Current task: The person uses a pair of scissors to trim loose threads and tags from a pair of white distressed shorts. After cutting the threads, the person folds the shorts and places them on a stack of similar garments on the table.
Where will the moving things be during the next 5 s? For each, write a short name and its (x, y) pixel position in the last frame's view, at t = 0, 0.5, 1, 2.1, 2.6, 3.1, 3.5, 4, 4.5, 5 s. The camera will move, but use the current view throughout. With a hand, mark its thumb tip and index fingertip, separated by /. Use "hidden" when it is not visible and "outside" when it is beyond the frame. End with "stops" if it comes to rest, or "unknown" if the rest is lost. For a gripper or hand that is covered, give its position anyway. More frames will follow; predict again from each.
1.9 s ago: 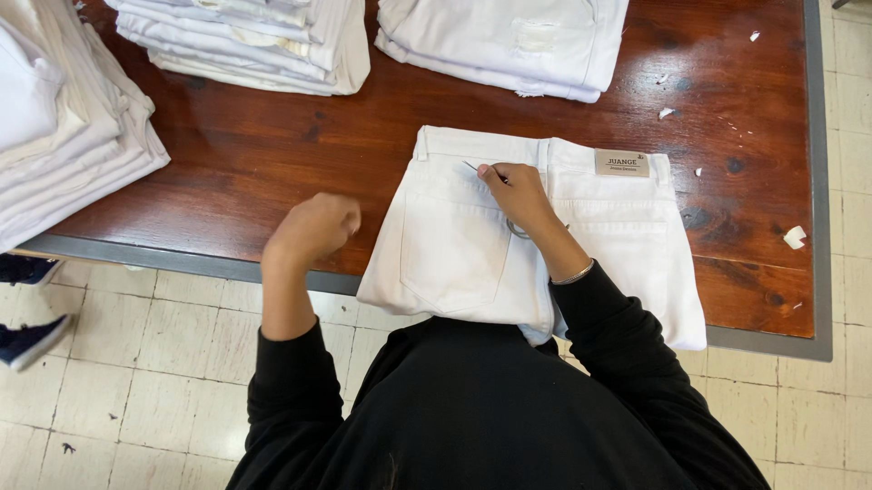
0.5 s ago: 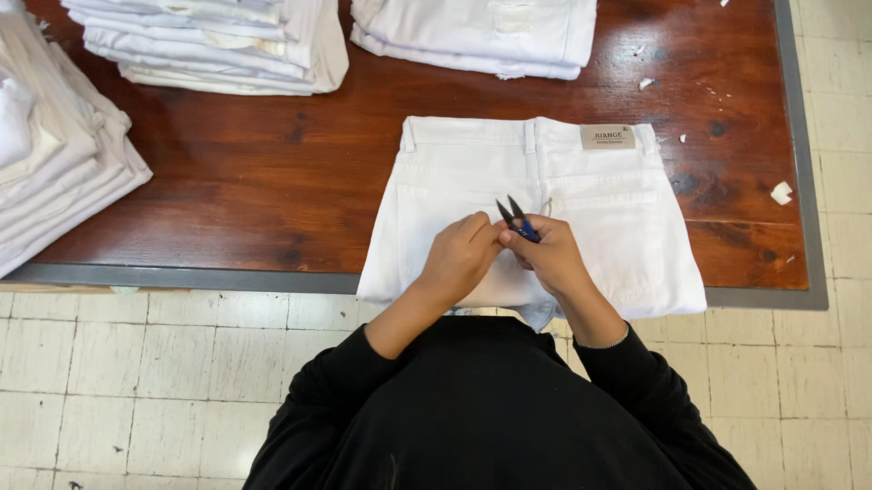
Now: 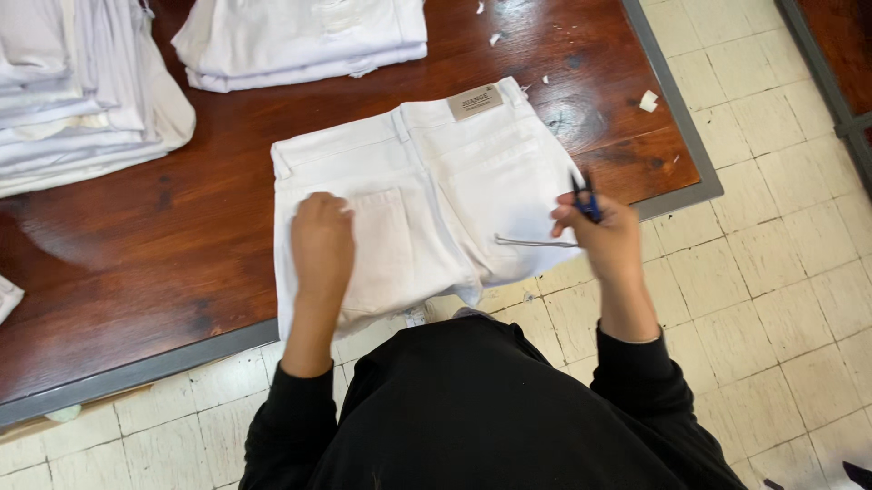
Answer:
white distressed shorts: (425, 207) (433, 202) (430, 204) hidden hidden (404, 160) (410, 180) (404, 185) (406, 200) (406, 200)
blue thread snips with string loop: (587, 200) (695, 181) (540, 109) hidden hidden (658, 176) (592, 234) (567, 219) (565, 200) (543, 187)
left hand: (354, 211)/(344, 209) (306, 222)/(277, 209) (303, 190)/(296, 196) unknown
right hand: (552, 205)/(556, 202) (655, 187)/(667, 199) (530, 126)/(543, 126) unknown

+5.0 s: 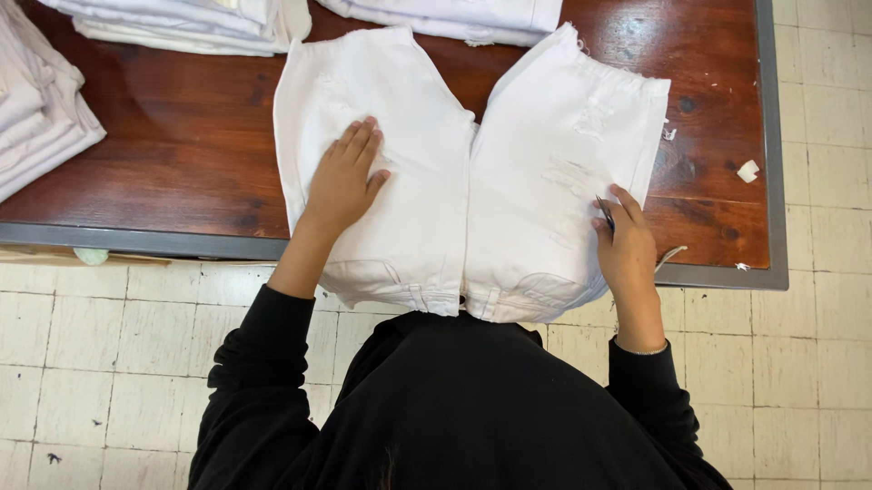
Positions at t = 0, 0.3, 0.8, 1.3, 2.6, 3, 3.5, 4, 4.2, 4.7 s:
white distressed shorts: (466, 177) (465, 178) (460, 183) (460, 183) (465, 214) (464, 184) stops
blue thread snips with string loop: (606, 215) (638, 209) (670, 194) (678, 217) (678, 217) (678, 217) (674, 201) (573, 217) (482, 253) (451, 260)
left hand: (387, 172)/(378, 134) (323, 174)/(333, 158) (272, 255)/(295, 226) (297, 262)/(312, 231) (295, 252)/(320, 252) (361, 263)/(384, 248) (440, 272)/(444, 255) (440, 263)/(443, 250) (439, 256)/(439, 257) (433, 254)/(434, 263)
right hand: (596, 222)/(597, 207) (625, 208)/(629, 194) (678, 218)/(680, 187) (611, 270)/(585, 251) (616, 279)/(578, 260) (614, 283)/(574, 271) (676, 217)/(684, 194) (576, 225)/(561, 198) (487, 254)/(474, 239) (457, 263)/(457, 252)

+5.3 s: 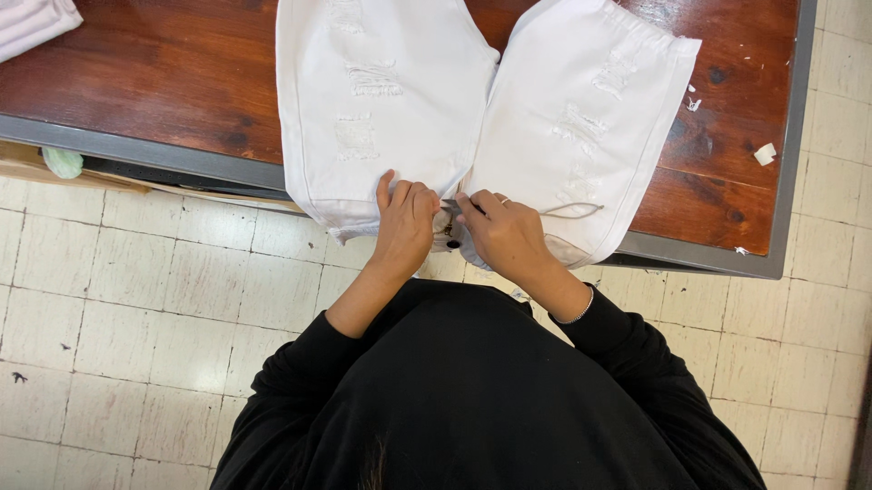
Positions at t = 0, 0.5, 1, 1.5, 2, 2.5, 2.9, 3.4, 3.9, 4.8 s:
white distressed shorts: (477, 129) (475, 129) (475, 130) (476, 131) (477, 131) (476, 135) (476, 135) (475, 128) (475, 128) outside
blue thread snips with string loop: (456, 207) (454, 199) (455, 221) (449, 219) (450, 220) (562, 207) (706, 188) (673, 167) (689, 186) (689, 186)
left hand: (435, 200)/(434, 208) (436, 201)/(433, 209) (436, 201)/(433, 209) (435, 199)/(432, 210) (416, 198)/(419, 209) (278, 245)/(273, 260) (298, 229)/(280, 251) (432, 264)/(454, 255) (303, 205)/(338, 177) unknown
right hand: (464, 211)/(462, 205) (460, 202)/(459, 195) (459, 223)/(458, 214) (458, 218)/(461, 214) (457, 222)/(461, 218) (565, 211)/(551, 195) (695, 190)/(703, 189) (655, 199)/(653, 180) (596, 249)/(565, 227) outside

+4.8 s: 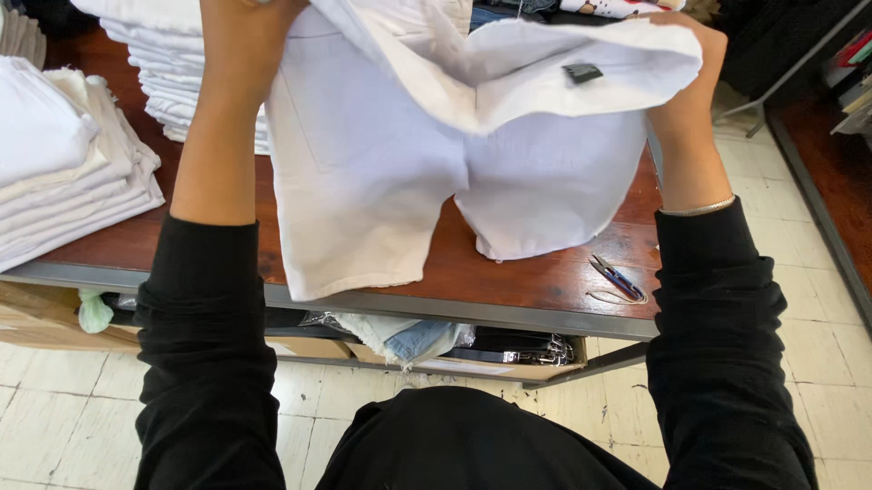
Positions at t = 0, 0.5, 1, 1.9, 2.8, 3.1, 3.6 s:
white distressed shorts: (463, 143) (470, 101) (462, 75) (433, 259) stops
right hand: (642, 34)/(640, 47) outside outside/(730, 29) (505, 273)/(502, 263) (555, 248)/(552, 254) (689, 286)/(729, 232) (608, 263)/(605, 251)

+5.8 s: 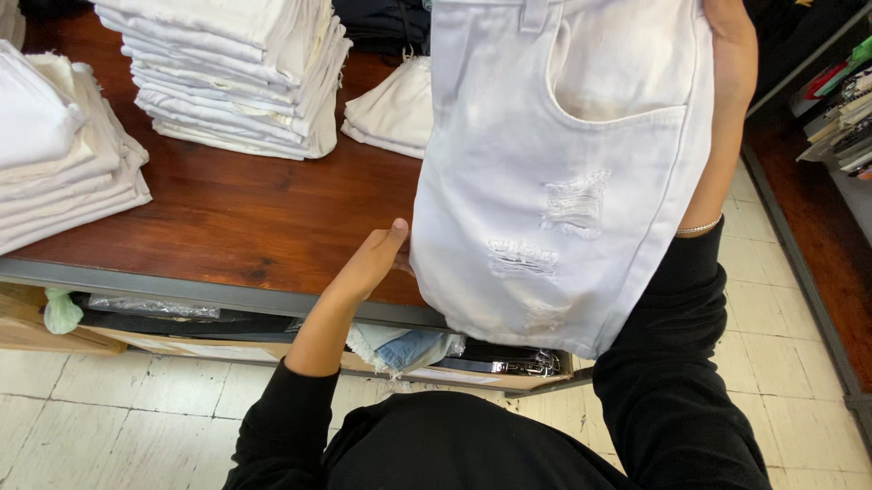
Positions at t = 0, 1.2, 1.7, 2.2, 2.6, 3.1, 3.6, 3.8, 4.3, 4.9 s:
white distressed shorts: (565, 170) (432, 275) (429, 209) (425, 210) (433, 199) (420, 249) (427, 262) (436, 257) (421, 252) (421, 252)
left hand: (405, 216)/(430, 251) (301, 150)/(296, 153) (276, 143)/(253, 160) (275, 104)/(265, 117) (295, 262)/(300, 259) (355, 260)/(329, 234) (324, 247)/(296, 220) (303, 251)/(301, 229) (423, 285)/(416, 253) (465, 312)/(465, 276)

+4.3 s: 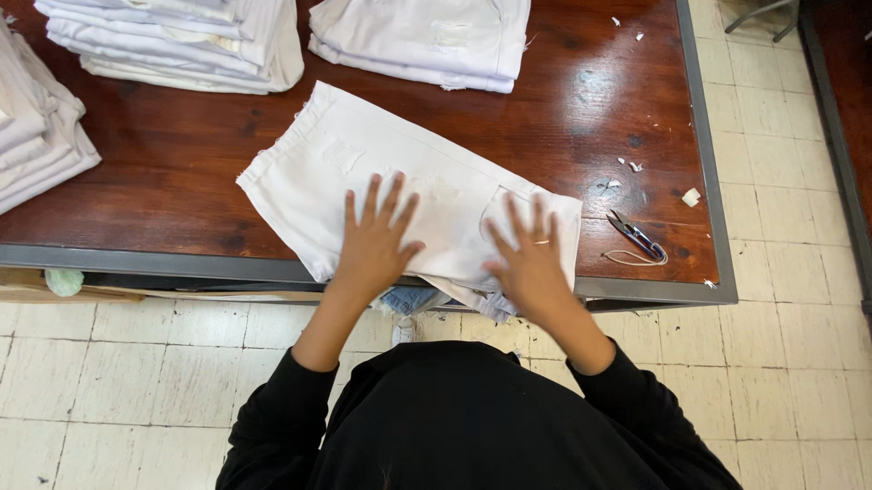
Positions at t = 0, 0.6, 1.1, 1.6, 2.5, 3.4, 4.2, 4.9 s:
white distressed shorts: (411, 201) (411, 201) (413, 200) (413, 199) (413, 208) (416, 240) (408, 180) (410, 195)
left hand: (416, 239)/(406, 200) (465, 266)/(464, 224) (484, 266)/(490, 232) (488, 271)/(490, 231) (460, 322)/(512, 276) (375, 288)/(393, 270) (352, 232)/(352, 232) (341, 241)/(334, 220)
right hand: (490, 257)/(495, 225) (535, 266)/(533, 260) (509, 308)/(520, 309) (510, 319)/(517, 327) (584, 292)/(581, 297) (506, 247)/(488, 223) (474, 204)/(470, 195) (488, 221)/(498, 232)

